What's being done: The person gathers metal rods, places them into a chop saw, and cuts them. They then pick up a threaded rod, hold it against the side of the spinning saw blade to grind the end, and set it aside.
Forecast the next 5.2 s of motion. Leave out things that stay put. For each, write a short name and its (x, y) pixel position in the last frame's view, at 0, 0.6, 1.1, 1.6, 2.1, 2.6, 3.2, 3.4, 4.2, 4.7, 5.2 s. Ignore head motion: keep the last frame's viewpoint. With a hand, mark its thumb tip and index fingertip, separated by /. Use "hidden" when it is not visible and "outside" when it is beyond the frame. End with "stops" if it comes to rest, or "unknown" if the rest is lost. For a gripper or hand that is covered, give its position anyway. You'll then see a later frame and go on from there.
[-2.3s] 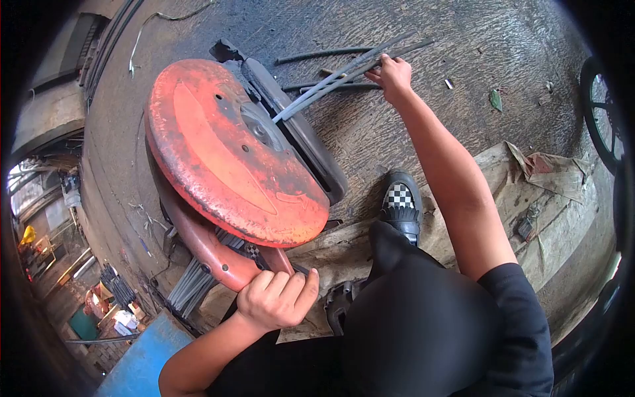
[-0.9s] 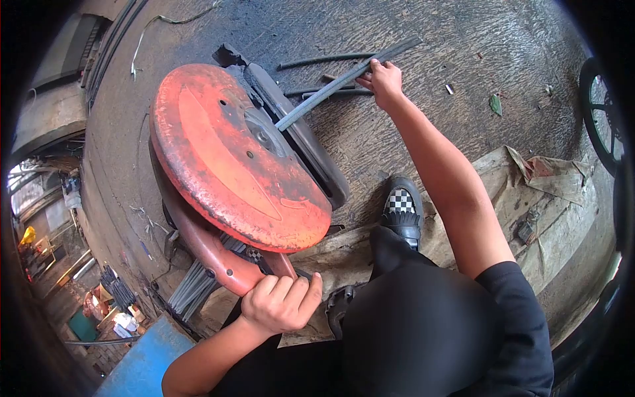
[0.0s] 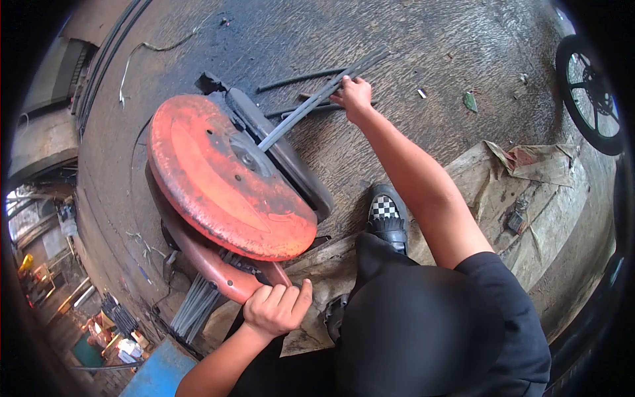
red chop saw: (228, 184) (231, 182) (226, 184) (226, 186) (226, 188) (219, 197) (235, 167) (235, 167) (209, 212) (165, 195) (182, 174)
grey threaded metal rod: (319, 96) (321, 91) (319, 93) (327, 88) (309, 109) stops
dark grey metal rod: (324, 98) (324, 96) (323, 97) (327, 94) (335, 106) (399, 173) stops
saw vise screw handle: hidden hidden hidden hidden hidden (295, 326) (318, 250) (318, 251) (314, 247) (308, 242) (309, 254)
right hand: (345, 76)/(341, 80) (341, 74)/(340, 80) (333, 79)/(339, 79) (332, 79)/(333, 84) (338, 95)/(345, 94) (358, 327)/(378, 312) (326, 228)/(317, 231) (323, 227)/(324, 232) (324, 235)/(309, 230) (325, 233)/(310, 234) (321, 225)/(314, 229)

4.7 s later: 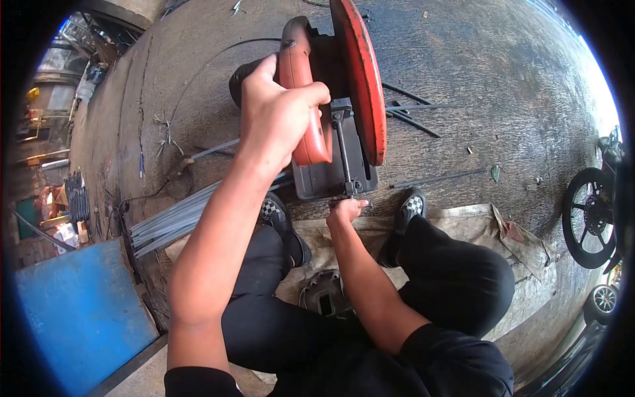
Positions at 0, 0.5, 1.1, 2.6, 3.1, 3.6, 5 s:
red chop saw: (327, 79) (340, 80) (342, 80) (339, 93) (341, 100) (344, 104) (341, 110)
saw vise screw handle: (347, 201) (350, 208) (340, 235) hidden hidden hidden hidden
left hand: (323, 92)/(310, 67) (314, 92)/(286, 65) (313, 84)/(288, 69) (341, 173)/(327, 163) (339, 177)/(323, 161) (340, 181)/(323, 163) (344, 185)/(332, 171)
right hand: (367, 200)/(348, 199) (369, 192)/(358, 195) (385, 93)/(393, 80) (362, 151)/(383, 128) (362, 157)/(380, 133) (362, 161)/(379, 139) (363, 166)/(382, 143)

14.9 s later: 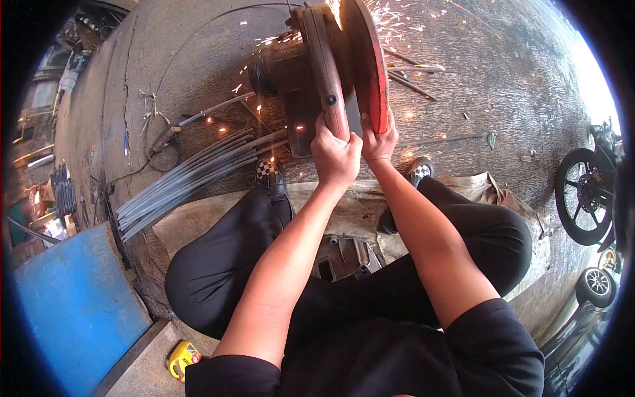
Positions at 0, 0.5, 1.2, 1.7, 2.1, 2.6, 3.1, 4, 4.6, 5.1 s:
red chop saw: (344, 65) (344, 65) (344, 66) (344, 65) (345, 66) (345, 67) (345, 68) (346, 69) (351, 57) (379, 17)
left hand: (353, 132)/(338, 115) (352, 132)/(330, 111) (352, 133)/(330, 110) (352, 134)/(330, 111) (351, 134)/(330, 111) (353, 134)/(332, 110) (352, 135)/(330, 111) (353, 135)/(331, 113) (354, 110)/(336, 85) (350, 32)/(315, 9)
right hand: (365, 117)/(382, 98) (365, 117)/(380, 99) (364, 118)/(380, 100) (364, 118)/(381, 101) (365, 118)/(380, 100) (365, 118)/(379, 101) (364, 119)/(381, 102) (365, 119)/(381, 101) (415, 71)/(408, 64) (408, 78)/(405, 82)

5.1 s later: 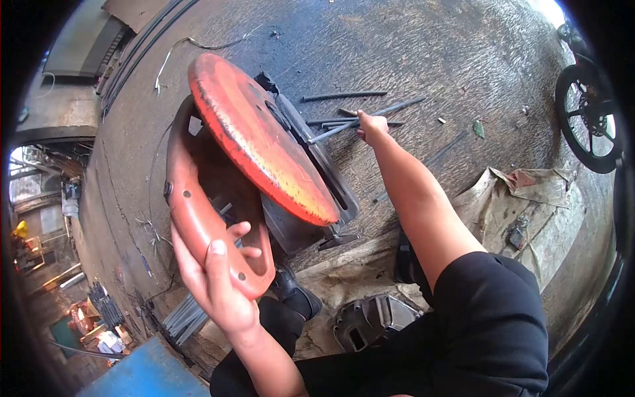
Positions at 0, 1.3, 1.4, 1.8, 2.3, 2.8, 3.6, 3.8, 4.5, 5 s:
red chop saw: (248, 154) outside outside outside outside (250, 184) (242, 140) stops
grey threaded metal rod: (365, 118) outside outside (202, 389) outside (393, 124) (349, 171) (344, 171) (347, 166) (365, 162)
left hand: (214, 242)/(183, 204) (143, 384)/(147, 361) (145, 364)/(158, 348) (140, 347)/(149, 313) (142, 377)/(133, 346) (242, 238)/(208, 220) (160, 184)/(153, 166) (161, 180)/(155, 163) (157, 173)/(154, 159) (156, 174)/(154, 161)
right hand: (361, 119)/(360, 123) outside/(143, 389) outside/(140, 373) (157, 394)/(155, 350) unknown

